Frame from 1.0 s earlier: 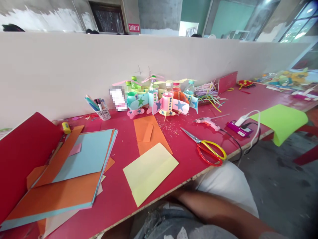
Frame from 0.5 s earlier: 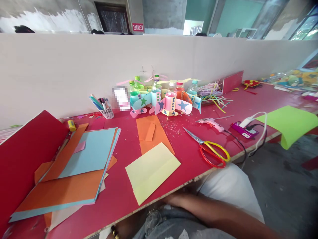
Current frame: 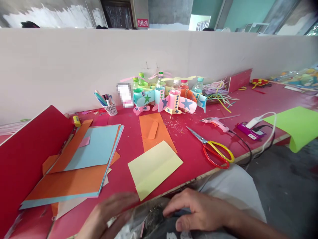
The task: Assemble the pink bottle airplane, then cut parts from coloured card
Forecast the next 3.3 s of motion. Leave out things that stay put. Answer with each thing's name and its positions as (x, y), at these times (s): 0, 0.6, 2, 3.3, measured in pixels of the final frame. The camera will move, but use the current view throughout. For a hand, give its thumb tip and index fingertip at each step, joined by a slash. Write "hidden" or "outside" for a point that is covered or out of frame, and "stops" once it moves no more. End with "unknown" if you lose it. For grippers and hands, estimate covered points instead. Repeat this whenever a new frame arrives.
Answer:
pale yellow card: (155, 169) (155, 167) (162, 171) (163, 162)
scissors with red and yellow handles: (211, 147) (211, 147) (211, 147) (215, 157)
left hand: (126, 212)/(134, 194) (151, 189)/(153, 177) (155, 206)/(161, 187) (173, 196)/(180, 181)
right hand: (177, 230)/(161, 214) (174, 174)/(169, 159) (184, 152)/(180, 142) (224, 167)/(217, 154)

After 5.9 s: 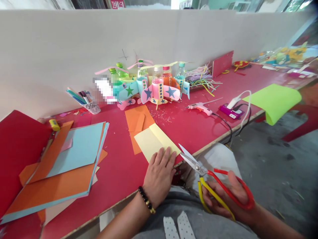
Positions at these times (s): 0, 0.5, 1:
pale yellow card: (156, 143) (159, 141) (168, 137)
left hand: (173, 168)/(176, 153) (175, 167)/(180, 153) (184, 162)/(187, 147)

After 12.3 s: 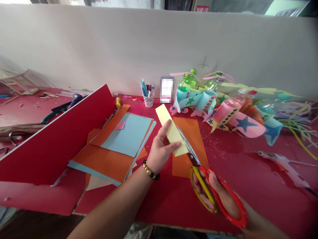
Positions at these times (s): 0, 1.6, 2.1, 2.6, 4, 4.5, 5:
pale yellow card: (171, 129) (169, 138) (175, 143) (175, 143) (178, 147) (178, 147) (180, 150)
left hand: (182, 144)/(170, 121) (173, 134)/(165, 115) (178, 139)/(167, 118) (178, 139)/(166, 118) (181, 143)/(170, 120) (181, 143)/(170, 120) (184, 145)/(171, 121)

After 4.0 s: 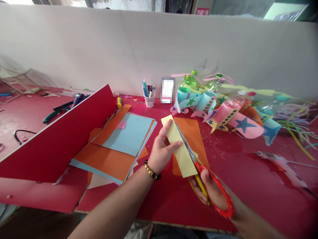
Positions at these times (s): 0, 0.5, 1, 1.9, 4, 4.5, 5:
pale yellow card: (179, 146) (179, 146) (181, 149) (182, 151) (183, 159) (185, 161) (186, 162)
left hand: (183, 142)/(171, 120) (182, 142)/(171, 120) (185, 144)/(173, 121) (177, 135)/(168, 117) (167, 127)/(167, 134) (169, 128)/(168, 136) (171, 129)/(170, 137)

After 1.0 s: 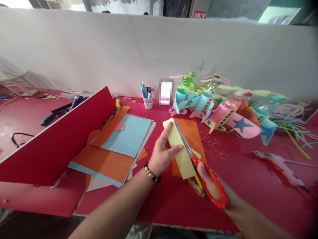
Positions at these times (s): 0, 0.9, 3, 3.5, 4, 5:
pale yellow card: (179, 149) (180, 152) (182, 159) (184, 162) (184, 163) (181, 161)
scissors with red and yellow handles: hidden (195, 164) (196, 169) (196, 169) (196, 169) (195, 171)
left hand: (184, 145)/(171, 122) (175, 136)/(167, 118) (166, 128)/(165, 135) (168, 129)/(167, 137) (169, 130)/(168, 138) (165, 129)/(166, 133)

